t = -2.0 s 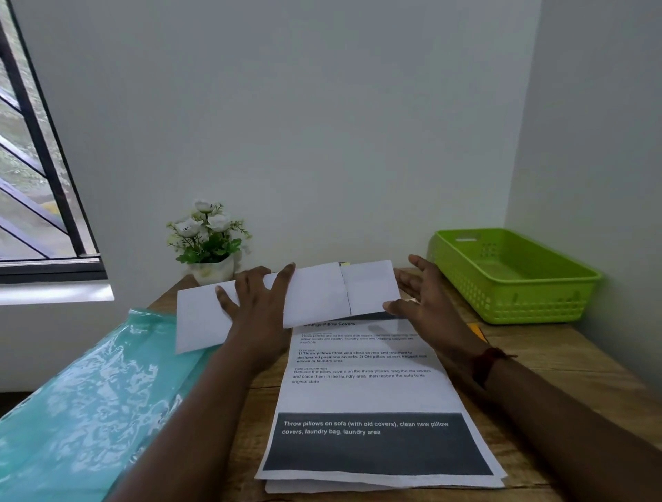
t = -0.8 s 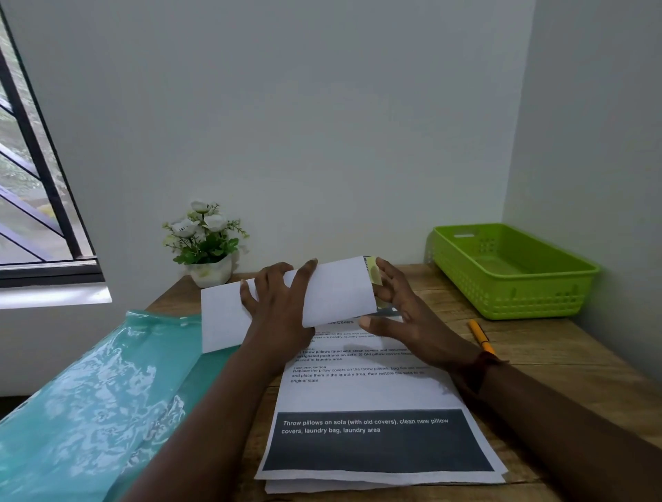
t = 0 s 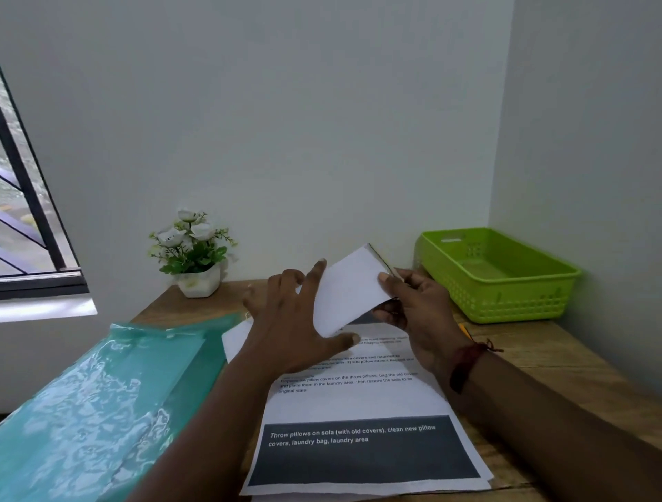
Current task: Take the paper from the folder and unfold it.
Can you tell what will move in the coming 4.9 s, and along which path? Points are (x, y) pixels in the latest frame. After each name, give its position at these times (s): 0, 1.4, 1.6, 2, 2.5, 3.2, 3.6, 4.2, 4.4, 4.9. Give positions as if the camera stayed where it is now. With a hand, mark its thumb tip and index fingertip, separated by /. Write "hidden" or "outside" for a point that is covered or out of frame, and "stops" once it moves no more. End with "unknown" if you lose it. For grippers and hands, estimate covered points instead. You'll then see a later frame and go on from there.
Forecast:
white envelope: (321, 302) (362, 391) (360, 390) (350, 389) (343, 368) (367, 309) (351, 301) (344, 326) (343, 334) (349, 341)
left hand: (355, 330)/(316, 257) (346, 309)/(350, 314) (343, 309)/(340, 316) (316, 300)/(312, 305) (283, 300)/(277, 301) (279, 301)/(280, 304) (263, 304)/(273, 302) (276, 320)/(269, 307) (268, 318)/(263, 300) (275, 330)/(271, 309)
right hand: (378, 276)/(378, 275) (352, 301)/(353, 295) (361, 297)/(355, 292) (348, 313)/(347, 317) (341, 355)/(337, 349) (382, 286)/(391, 285) (372, 298)/(385, 294) (353, 332)/(353, 308) (353, 338)/(354, 310) (349, 347)/(352, 316)

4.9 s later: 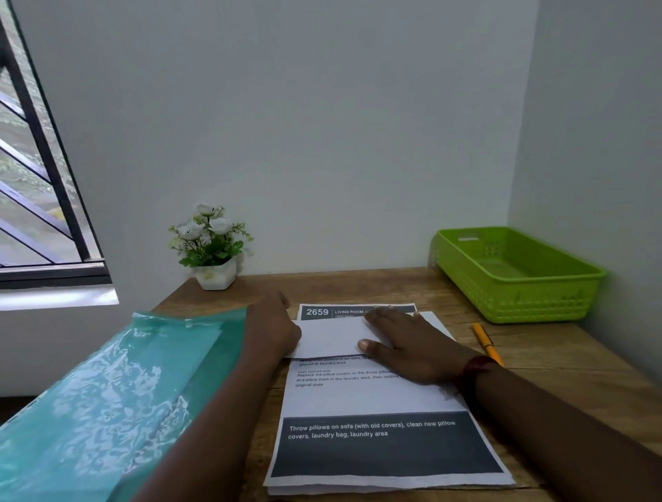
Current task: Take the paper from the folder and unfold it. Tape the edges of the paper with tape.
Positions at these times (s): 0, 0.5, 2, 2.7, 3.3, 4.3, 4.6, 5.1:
small patterned tape roll: (271, 311) (271, 311) (271, 311) (271, 311) (271, 311) (328, 286) (355, 286) (357, 280)
left hand: (290, 323)/(285, 303) (300, 323)/(293, 304) (345, 339)/(319, 315) (329, 337)/(300, 314) (309, 321)/(301, 330) (325, 295)/(334, 291) (350, 293)/(357, 294) (355, 288)/(363, 288)
right hand: (363, 342)/(366, 312) (363, 342)/(363, 317) (385, 335)/(398, 311) (391, 333)/(406, 312) (393, 317)/(402, 314) (368, 311)/(364, 292) (366, 309)/(371, 281) (369, 292)/(369, 263)

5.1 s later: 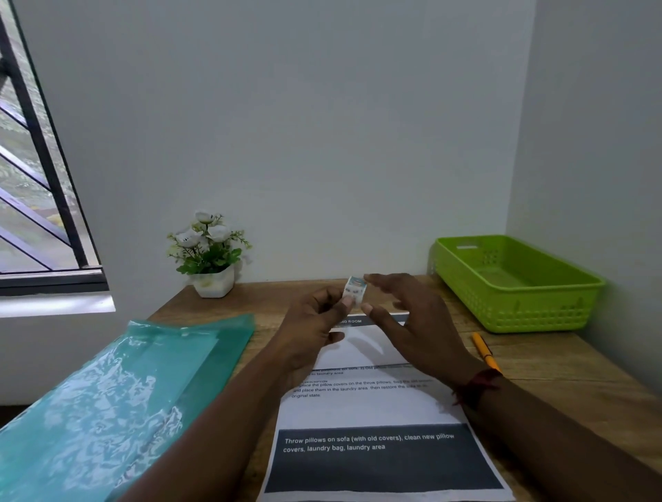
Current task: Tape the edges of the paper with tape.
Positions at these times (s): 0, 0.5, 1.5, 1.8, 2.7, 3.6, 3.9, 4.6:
small patterned tape roll: (355, 290) (360, 296) (360, 294) (361, 297) (358, 302) (356, 304) (355, 303) (353, 312)
left hand: (353, 297)/(361, 297) (365, 305)/(371, 303) (367, 304)/(369, 299) (369, 304)/(373, 302) (363, 307)/(366, 310) (367, 304)/(364, 302) (363, 300)/(363, 303) (344, 299)/(353, 314)
right hand: (367, 302)/(367, 272) (372, 300)/(367, 286) (373, 300)/(371, 293) (373, 298)/(371, 292) (369, 296)/(368, 287) (374, 292)/(373, 290) (373, 294)/(373, 290) (370, 298)/(370, 300)

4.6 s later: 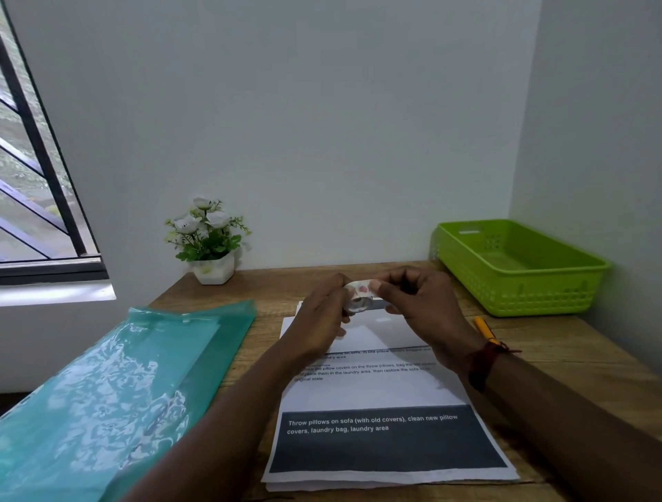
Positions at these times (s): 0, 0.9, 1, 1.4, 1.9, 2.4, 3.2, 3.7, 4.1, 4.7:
small patterned tape roll: (356, 296) (352, 298) (350, 297) (303, 273) (284, 295) (285, 301) stops
piece of patterned tape: hidden hidden hidden (390, 276) (383, 289) (416, 268) (431, 311) (434, 317) stops
left hand: (346, 283)/(355, 298) (339, 284)/(350, 300) (337, 284)/(346, 301) (305, 270)/(301, 282) (278, 300)/(280, 296) (273, 306)/(280, 295) (405, 345)/(392, 337) (398, 347)/(391, 338) stops
right hand: (373, 282)/(372, 283) (375, 281)/(375, 281) (377, 279)/(376, 280) (396, 269)/(397, 272) (392, 281)/(389, 282) (428, 257)/(418, 256) (452, 291)/(428, 293) (448, 304)/(421, 288) (439, 307)/(414, 283) (443, 306)/(412, 288)

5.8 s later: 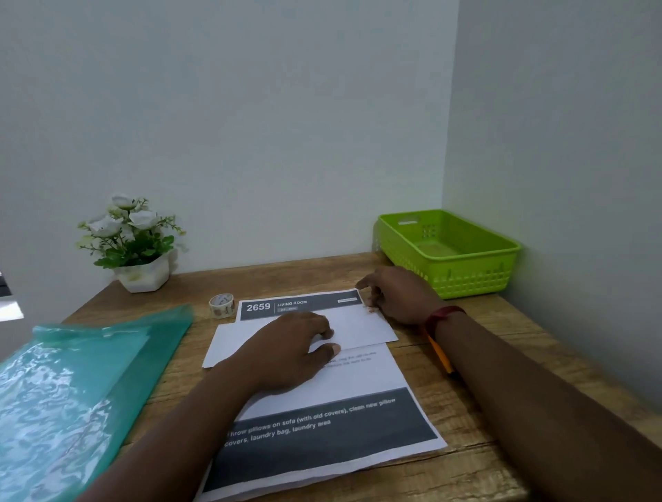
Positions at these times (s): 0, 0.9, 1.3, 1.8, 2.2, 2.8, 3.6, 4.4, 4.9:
piece of patterned tape: (371, 308) (371, 306) (372, 306) (373, 305) (372, 305) hidden hidden (357, 297) (352, 294)
left hand: (339, 342)/(334, 333) (366, 309)/(365, 299) (366, 311)/(361, 303) (360, 312)/(372, 308) (360, 313)/(371, 306) (367, 317)/(362, 303) (275, 302)/(284, 296) (271, 306)/(258, 304) (264, 306)/(250, 313)
right hand: (380, 296)/(356, 284) (383, 298)/(365, 298) (386, 302)/(369, 302) (386, 301)/(378, 307) (382, 301)/(374, 305) (376, 303)/(375, 305) (317, 323)/(312, 310) (293, 354)/(305, 339) (295, 357)/(290, 340)

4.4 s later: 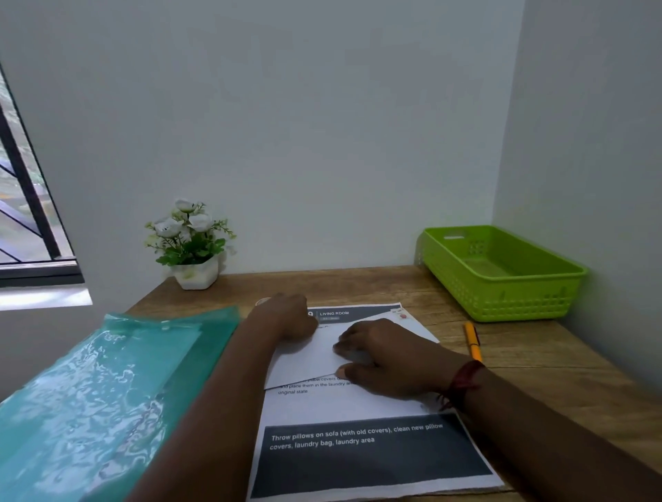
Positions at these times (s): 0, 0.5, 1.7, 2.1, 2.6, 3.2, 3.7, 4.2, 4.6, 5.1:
white envelope: (341, 346) (337, 349) (355, 287) (392, 251) (416, 202) (499, 208) (510, 245) (514, 264) (517, 266) (519, 264)
piece of patterned tape: (401, 314) (396, 310) (365, 244) (381, 197) (382, 141) (464, 171) hidden hidden hidden hidden
left hand: (313, 314)/(300, 311) (306, 314)/(292, 319) (325, 254)/(319, 287) (366, 271)/(371, 273) (411, 270)/(401, 244) (490, 251)/(480, 249) (505, 262)/(488, 267) (506, 265)/(484, 267) (504, 254)/(487, 264) (381, 279)/(379, 277)
right hand: (337, 366)/(346, 351) (338, 369)/(332, 350) (370, 291)/(378, 318) (412, 270)/(406, 289) (449, 228)/(452, 219) (546, 218)/(536, 225) (549, 243)/(544, 244) (541, 250)/(542, 254) (543, 243)/(549, 256) (419, 256)/(429, 262)

